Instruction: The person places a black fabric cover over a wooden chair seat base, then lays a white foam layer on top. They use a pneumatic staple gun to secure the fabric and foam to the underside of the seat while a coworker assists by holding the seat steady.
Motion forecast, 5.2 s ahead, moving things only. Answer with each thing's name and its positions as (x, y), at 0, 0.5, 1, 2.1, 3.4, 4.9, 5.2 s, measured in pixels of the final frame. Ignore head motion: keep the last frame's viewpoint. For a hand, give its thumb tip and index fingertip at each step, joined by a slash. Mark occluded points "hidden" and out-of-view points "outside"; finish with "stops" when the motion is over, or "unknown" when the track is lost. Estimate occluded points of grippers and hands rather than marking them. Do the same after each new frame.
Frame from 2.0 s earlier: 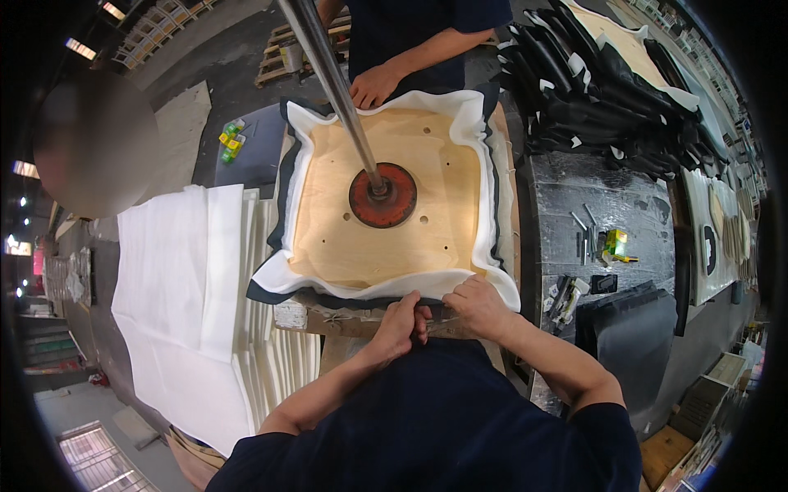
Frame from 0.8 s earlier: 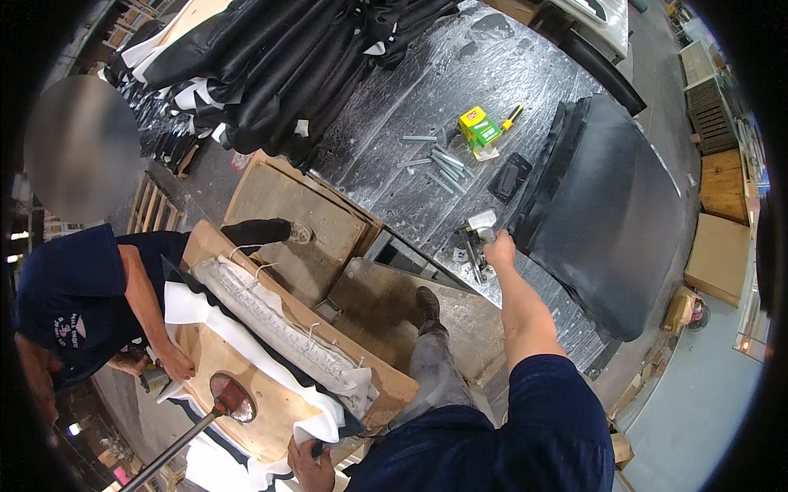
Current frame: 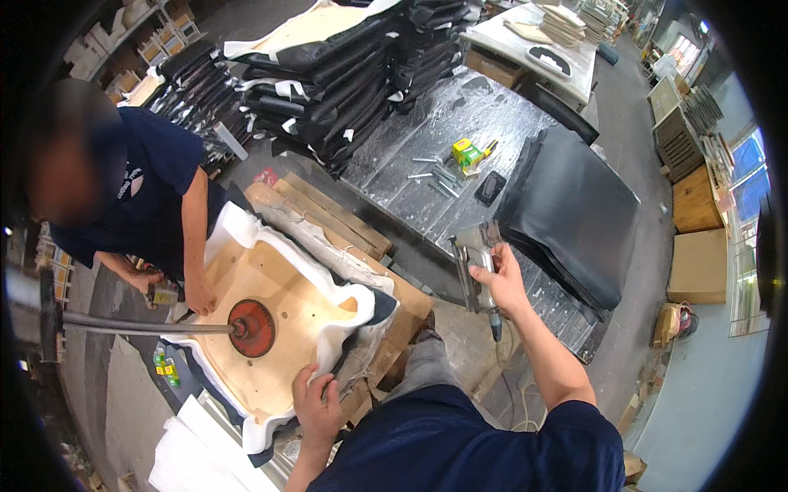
pneumatic staple gun: (478, 267) (451, 297) (441, 257) (433, 234) (398, 316) (370, 338) (344, 330)
left hand: (338, 385)/(333, 377) (433, 311)/(451, 319) (433, 244)/(449, 250) (455, 257)/(450, 239) (410, 343)/(401, 322) (336, 333)/(329, 326) (336, 330)/(329, 325)
right hand: (469, 269)/(484, 252) (467, 273)/(448, 282) (449, 224)/(440, 249) (453, 245)/(449, 233) (422, 287)/(411, 300) (359, 342)/(361, 336) (338, 335)/(343, 329)

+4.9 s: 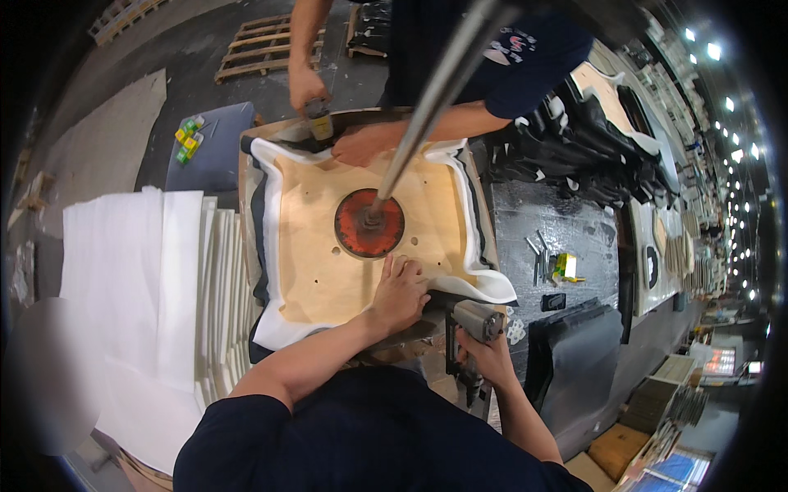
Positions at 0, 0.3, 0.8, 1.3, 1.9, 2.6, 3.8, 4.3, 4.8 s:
pneumatic staple gun: (473, 338) (460, 313) (458, 309) (456, 295) (459, 296) (461, 302) (381, 333) (458, 329) (460, 315)
left hand: (425, 298)/(426, 287) (430, 297)/(427, 287) (430, 298)/(425, 291) (415, 298)/(409, 295) (350, 332)/(344, 325) (354, 319)/(341, 320) (361, 307)/(350, 313) (420, 305)/(414, 286) (425, 298)/(419, 292)
right hand: (458, 331)/(458, 326) (448, 310)/(450, 307) (443, 305)/(448, 303) (436, 300)/(445, 301) (438, 298)/(448, 296) (440, 305)/(449, 300) (359, 336)/(369, 323) (441, 321)/(445, 314) (442, 313)/(445, 306)

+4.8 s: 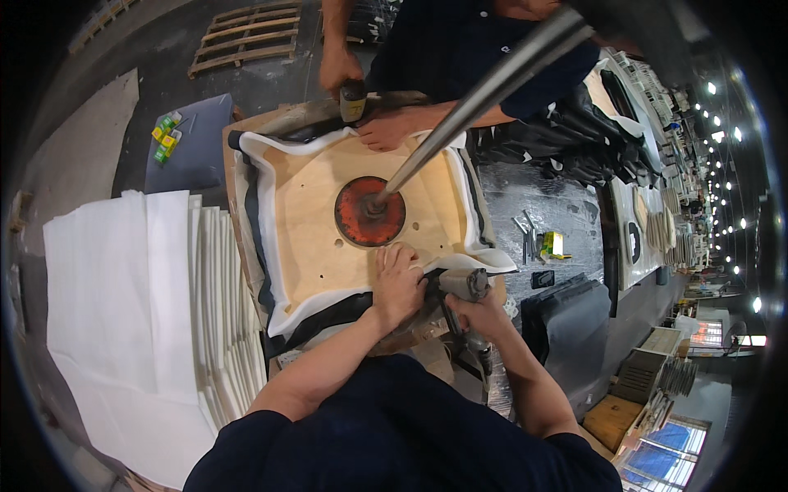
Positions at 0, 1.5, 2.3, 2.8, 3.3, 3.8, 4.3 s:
pneumatic staple gun: (463, 298) (454, 295) (450, 296) (442, 303) (446, 306) (434, 304) (439, 315)
left hand: (426, 284)/(420, 278) (418, 291)/(410, 288) (410, 297)/(402, 289) (410, 294)/(404, 292) (402, 301)/(394, 290) (401, 293)/(396, 287) (385, 304)/(381, 288)
right hand: (446, 298)/(447, 290) (434, 298)/(440, 292) (429, 296)/(434, 295) (423, 309)/(429, 306) (426, 307)/(431, 300) (414, 305)/(419, 299) (417, 316)/(429, 289)

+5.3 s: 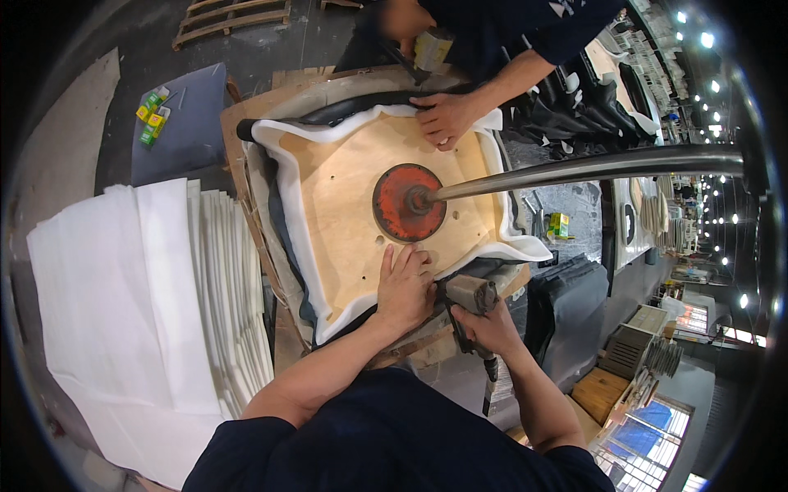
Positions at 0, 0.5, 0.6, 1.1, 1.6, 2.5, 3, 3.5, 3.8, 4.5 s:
pneumatic staple gun: (468, 305) (469, 309) (467, 309) (466, 305) (457, 310) (455, 309) (448, 308) (439, 340) (446, 332) (454, 320)
left hand: (433, 288)/(429, 284) (427, 292)/(422, 283) (427, 291)/(423, 282) (423, 290)/(419, 283) (421, 284)/(419, 278) (417, 293)/(408, 248) (407, 293)/(405, 251) (312, 292)/(307, 268) (322, 298)/(313, 269) (326, 299)/(319, 272)
right hand: (453, 309)/(454, 292) (451, 311)/(453, 291) (448, 314)/(451, 293) (447, 308)/(449, 294) (436, 312)/(439, 297) (435, 311)/(438, 301) (427, 309)/(433, 307) (422, 342)/(445, 310) (428, 336)/(453, 304) (432, 326)/(454, 294)

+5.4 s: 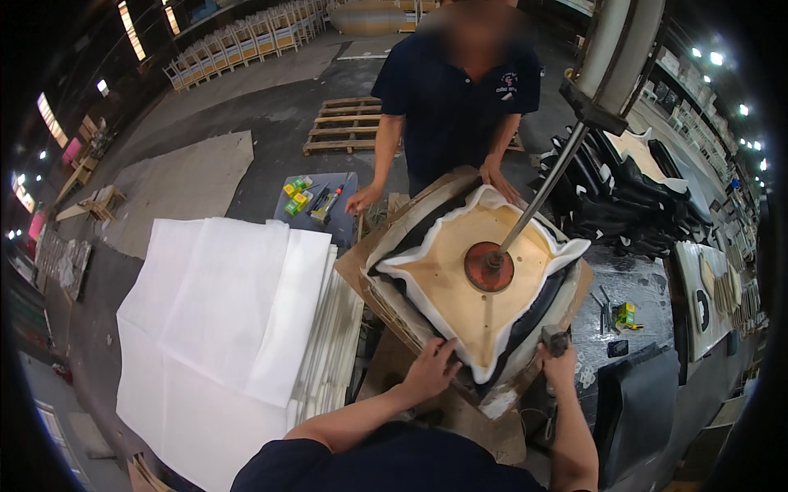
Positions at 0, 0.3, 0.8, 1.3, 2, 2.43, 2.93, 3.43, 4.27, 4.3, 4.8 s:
pneumatic staple gun: (555, 344) (588, 361) (544, 379) (539, 379) (548, 352) (544, 343) (543, 344) (546, 344) (509, 359) (505, 359) (499, 353)
left hand: (461, 366)/(457, 342) (452, 354)/(456, 335) (460, 355)/(459, 348) (511, 350)/(509, 343) (520, 339)/(513, 339) (518, 343)/(515, 342) (485, 356)/(484, 347) (471, 354)/(463, 348) (474, 344)/(467, 344) (473, 345)/(466, 344) (476, 342)/(473, 342)
right hand: (540, 349)/(555, 333) (567, 364)/(574, 359) (532, 375)/(544, 360) (525, 374)/(541, 355) (535, 346)/(536, 348) (531, 341)/(535, 347) (528, 338)/(533, 344) (529, 337)/(535, 344) (502, 354)/(503, 349) (496, 355)/(498, 350) (485, 350)/(488, 351)

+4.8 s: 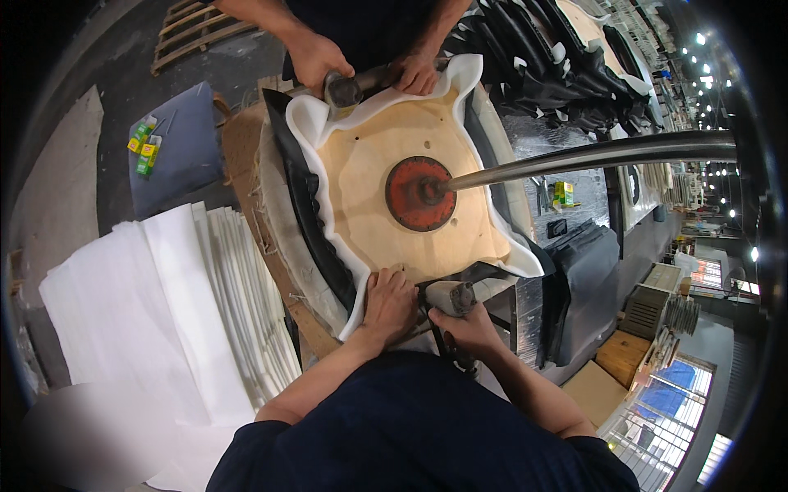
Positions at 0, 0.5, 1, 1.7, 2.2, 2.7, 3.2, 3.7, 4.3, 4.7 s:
pneumatic staple gun: (449, 309) (462, 316) (505, 300) (495, 282) (495, 285) (490, 281) (476, 280) (469, 275) (478, 280) (483, 281)
left hand: (416, 291)/(412, 291) (415, 290)/(410, 276) (463, 279)/(457, 265) (466, 273)/(460, 266) (459, 273)/(454, 268) (454, 279)/(445, 271) (449, 275)/(446, 263) (437, 283)/(434, 267) (443, 285)/(442, 270) (446, 281)/(442, 272)
right hand: (433, 312)/(433, 304) (444, 321)/(446, 302) (489, 297)/(490, 288) (479, 282)/(484, 279) (478, 284)/(480, 279) (473, 281)/(479, 280) (457, 284)/(463, 268) (453, 283)/(461, 272) (460, 285)/(468, 282) (463, 283)/(471, 286)

